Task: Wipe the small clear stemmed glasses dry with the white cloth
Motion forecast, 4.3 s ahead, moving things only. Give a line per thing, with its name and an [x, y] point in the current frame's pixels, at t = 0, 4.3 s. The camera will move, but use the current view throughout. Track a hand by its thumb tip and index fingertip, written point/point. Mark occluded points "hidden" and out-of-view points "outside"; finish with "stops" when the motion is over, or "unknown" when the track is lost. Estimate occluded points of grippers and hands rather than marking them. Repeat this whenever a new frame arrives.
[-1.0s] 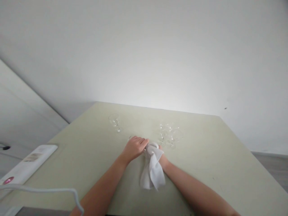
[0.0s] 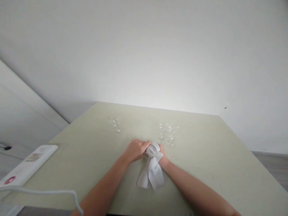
left hand: [145, 149]/[147, 147] [148, 143]/[149, 143]

